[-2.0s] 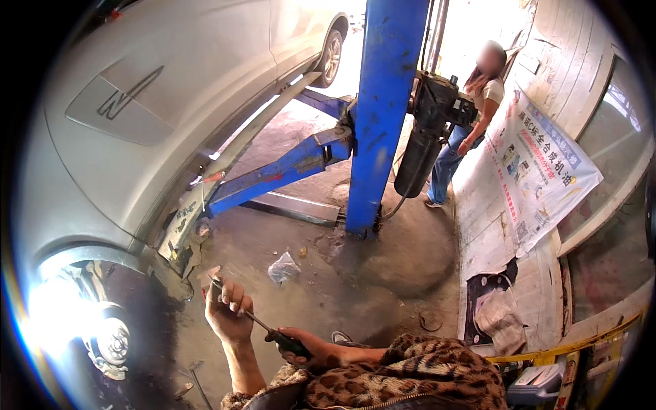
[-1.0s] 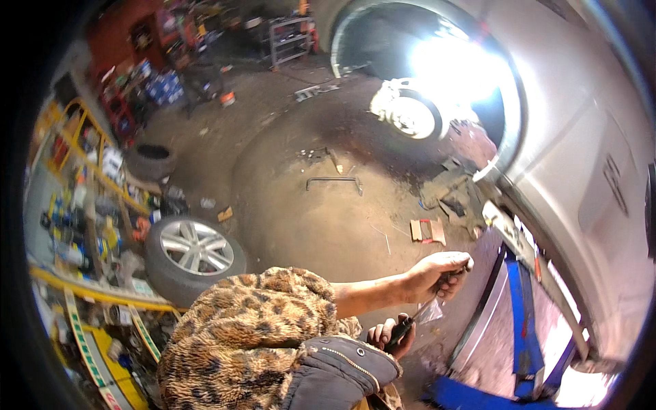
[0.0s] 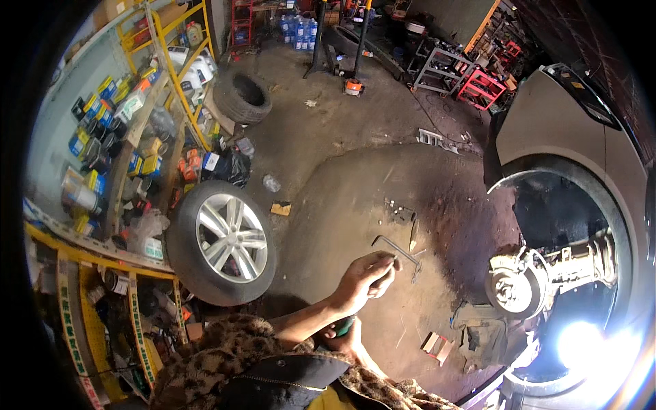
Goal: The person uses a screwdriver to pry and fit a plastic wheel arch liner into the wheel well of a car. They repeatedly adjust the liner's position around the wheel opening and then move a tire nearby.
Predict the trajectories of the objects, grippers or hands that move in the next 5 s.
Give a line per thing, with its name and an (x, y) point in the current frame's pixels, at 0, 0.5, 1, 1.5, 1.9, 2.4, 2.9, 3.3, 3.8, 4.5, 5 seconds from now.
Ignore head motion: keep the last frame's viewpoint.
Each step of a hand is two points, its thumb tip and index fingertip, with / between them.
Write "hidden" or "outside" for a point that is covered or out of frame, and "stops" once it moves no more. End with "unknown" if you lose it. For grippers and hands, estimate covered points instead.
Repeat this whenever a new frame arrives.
green-handled screwdriver: (345, 324) (386, 218) (361, 207) (339, 196) (322, 189) (357, 167) (311, 168) (278, 169) (242, 172) (291, 179) (256, 166)
car wheel with tire and silver alloy rim: (223, 242) (223, 242) (223, 242) (223, 242) (223, 242) (223, 242) (223, 242) (223, 242) (221, 243) (282, 247) (261, 239)
left hand: (387, 261)/(398, 270) (432, 156)/(437, 168) (454, 137)/(454, 143) (281, 65)/(282, 71) (290, 234)/(288, 231) (355, 214)/(351, 213) (242, 189)/(244, 188) (210, 211)/(214, 210) (218, 205)/(220, 201) (307, 217)/(304, 218) (278, 198)/(275, 198)
right hand: (347, 307)/(337, 316) (378, 222)/(369, 224) (373, 153)/(365, 157) (280, 127)/(276, 135) (274, 163)/(281, 164) (262, 180)/(264, 183) (195, 190)/(196, 193) (175, 213)/(174, 214) (175, 213)/(178, 215) (246, 238)/(235, 248) (223, 238)/(225, 247)

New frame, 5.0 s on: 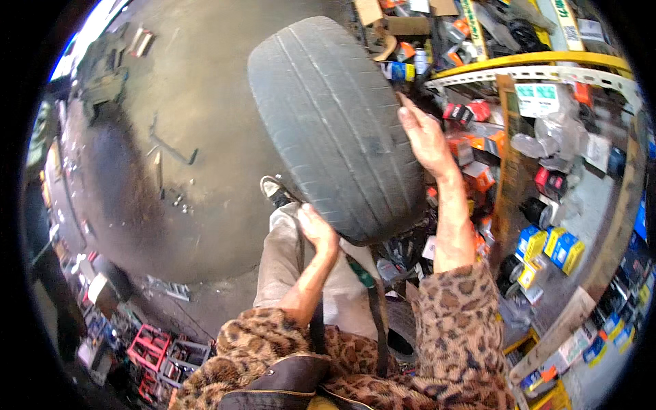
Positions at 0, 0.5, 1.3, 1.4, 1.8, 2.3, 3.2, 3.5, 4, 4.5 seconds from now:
green-handled screwdriver: (351, 261) (424, 256) hidden hidden hidden hidden (189, 242) (185, 222) (182, 190) (185, 192)
car wheel with tire and silver alloy rim: (336, 131) (343, 160) (324, 162) (319, 159) (307, 157) (281, 140) (237, 122) (240, 112) (257, 89) (250, 97)
left hand: (304, 205)/(313, 205) (388, 229)/(395, 224) (376, 217)/(382, 214) (376, 210)/(380, 207) (370, 215)/(374, 204) (351, 188)/(359, 178) (147, 200)/(160, 193) (167, 161)/(175, 164) (157, 132)/(165, 137) (149, 143)/(157, 144)
right hand: (403, 109)/(400, 97) (395, 125)/(396, 112) (246, 201)/(256, 195) (239, 205)/(249, 200) (218, 201)/(227, 195) (188, 169)/(197, 164) (153, 132)/(163, 126) (142, 115)/(149, 111) (316, 181)/(315, 188) (305, 188)/(290, 183)

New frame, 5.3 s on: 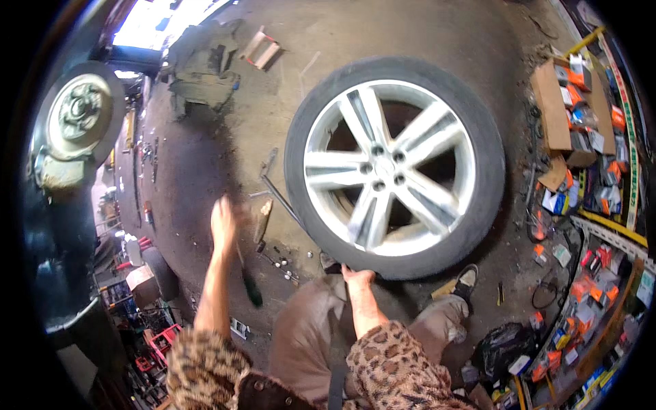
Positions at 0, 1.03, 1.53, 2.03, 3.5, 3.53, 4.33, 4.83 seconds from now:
green-handled screwdriver: (245, 272) outside outside hidden hidden hidden hidden hidden
car wheel with tire and silver alloy rim: (392, 169) (350, 158) stops
left hand: (224, 199)/(234, 206) outside unknown
right hand: (372, 266)/(360, 259) (602, 236)/(598, 238) outside unknown

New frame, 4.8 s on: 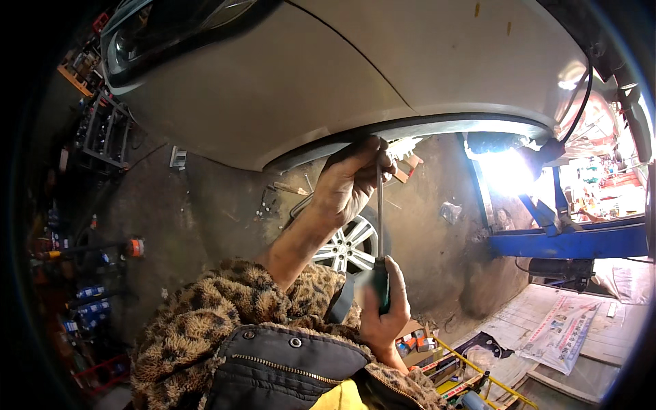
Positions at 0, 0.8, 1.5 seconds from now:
green-handled screwdriver: (380, 248) (323, 242) (304, 231)
left hand: (368, 141)/(382, 147) (326, 154)/(336, 170) (330, 156)/(336, 167)
right hand: (370, 288)/(390, 261) (413, 191)/(408, 175) (386, 137)/(374, 139)

